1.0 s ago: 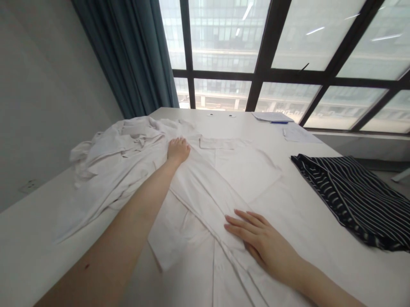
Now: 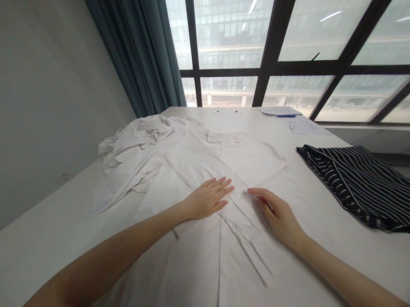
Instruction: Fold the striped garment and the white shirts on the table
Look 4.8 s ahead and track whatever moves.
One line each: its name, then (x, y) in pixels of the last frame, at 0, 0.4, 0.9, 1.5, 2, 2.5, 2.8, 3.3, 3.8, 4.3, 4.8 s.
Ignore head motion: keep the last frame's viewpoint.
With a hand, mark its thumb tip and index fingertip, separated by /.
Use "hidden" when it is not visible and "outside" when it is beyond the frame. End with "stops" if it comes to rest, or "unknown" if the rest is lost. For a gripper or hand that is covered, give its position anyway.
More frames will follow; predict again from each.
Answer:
left hand: (229, 203)/(236, 190) (226, 204)/(230, 184) (217, 190)/(218, 174) (217, 190)/(219, 174) (216, 188)/(217, 173) (214, 184)/(212, 170) (216, 190)/(225, 183) (217, 195)/(228, 191) (218, 197)/(230, 193) (216, 189)/(224, 186) (210, 179)/(214, 174)
right hand: (260, 199)/(249, 194) (246, 215)/(231, 204) (252, 218)/(235, 207) (244, 239)/(241, 231) (244, 240)/(240, 233) (241, 239)/(229, 221) (246, 216)/(235, 201) (244, 219)/(235, 205) stops

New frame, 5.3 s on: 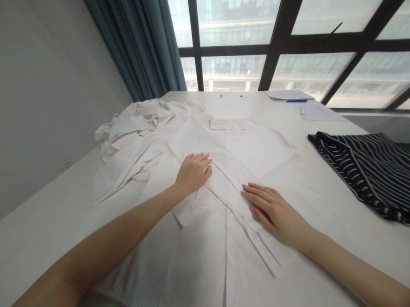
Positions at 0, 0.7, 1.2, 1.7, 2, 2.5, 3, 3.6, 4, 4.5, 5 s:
left hand: (210, 166)/(214, 162) (215, 172)/(222, 172) (219, 180)/(229, 181) (216, 171)/(221, 171) (211, 167)/(216, 162) (217, 175)/(226, 172) (213, 170)/(221, 165) (219, 177)/(226, 165) (218, 167)/(221, 153) (209, 147)/(210, 137) unknown

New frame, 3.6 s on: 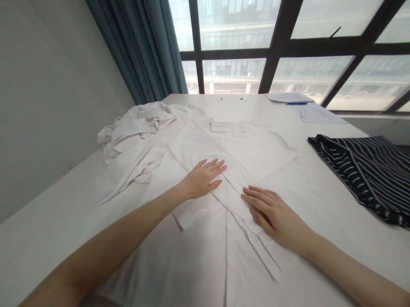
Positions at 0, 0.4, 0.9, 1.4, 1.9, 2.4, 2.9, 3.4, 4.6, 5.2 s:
white button-up shirt: (227, 193) (227, 193) (227, 193) (227, 193) (226, 190) (227, 187) (232, 185) (231, 209) (232, 194) (231, 199)
left hand: (220, 180)/(227, 168) (219, 170)/(221, 156) (210, 149)/(211, 139) unknown
right hand: (254, 211)/(240, 198) (253, 211)/(240, 197) (253, 211)/(239, 197) (253, 212)/(239, 197) (283, 166)/(277, 153) unknown

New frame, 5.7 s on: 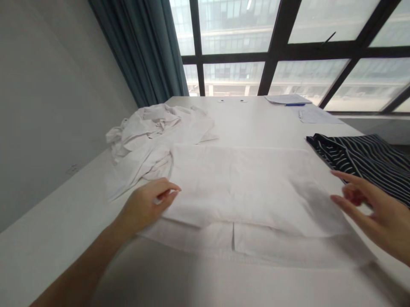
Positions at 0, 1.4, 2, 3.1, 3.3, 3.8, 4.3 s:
left hand: (176, 192)/(178, 192) (172, 184)/(169, 175) (176, 187)/(178, 177) (176, 191)/(177, 177) (173, 193)/(176, 181) (178, 194)/(174, 196) (198, 218)/(204, 218)
right hand: (332, 199)/(329, 176) (317, 193)/(323, 185) (321, 194)/(316, 181) (319, 187)/(321, 176) (322, 189)/(321, 177) (319, 189)/(321, 172) (276, 228)/(264, 217)

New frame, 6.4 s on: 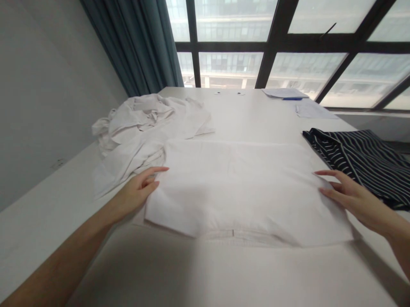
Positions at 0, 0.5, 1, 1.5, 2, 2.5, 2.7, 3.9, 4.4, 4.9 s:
left hand: (163, 181)/(167, 170) (170, 186)/(176, 181) (204, 231)/(214, 219) (205, 233)/(212, 218) (202, 232)/(212, 220) (202, 234)/(210, 232) (199, 239)/(216, 226) (196, 243)/(217, 220) (191, 233)/(216, 219) (192, 235)/(216, 219)
right hand: (317, 186)/(314, 175) (308, 186)/(311, 168) (277, 229)/(260, 224) (283, 228)/(273, 231) (273, 231)/(275, 243) (269, 238)/(250, 227) (278, 242)/(260, 229) (288, 251)/(261, 214) (292, 241)/(274, 228) (295, 244)/(279, 239)

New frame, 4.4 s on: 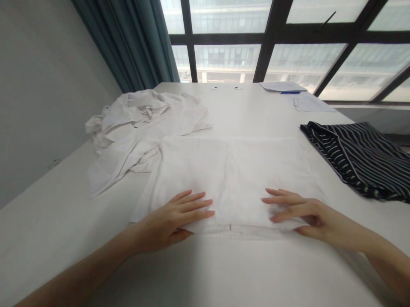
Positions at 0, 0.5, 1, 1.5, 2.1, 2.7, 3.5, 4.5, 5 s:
left hand: (189, 228)/(213, 214) (190, 230)/(213, 214) (193, 224)/(215, 223) (197, 230)/(217, 227) (231, 222)/(245, 199) (195, 234)/(208, 201) (235, 155)/(231, 141) (188, 150)/(182, 139) (166, 139)/(164, 139)
right hand: (289, 233)/(271, 221) (291, 236)/(276, 231) (268, 220)/(256, 215) (267, 241)/(245, 224) (254, 214)/(241, 192) (289, 234)/(270, 209) (236, 150)/(234, 141) (283, 149)/(286, 141) (293, 147)/(293, 138)

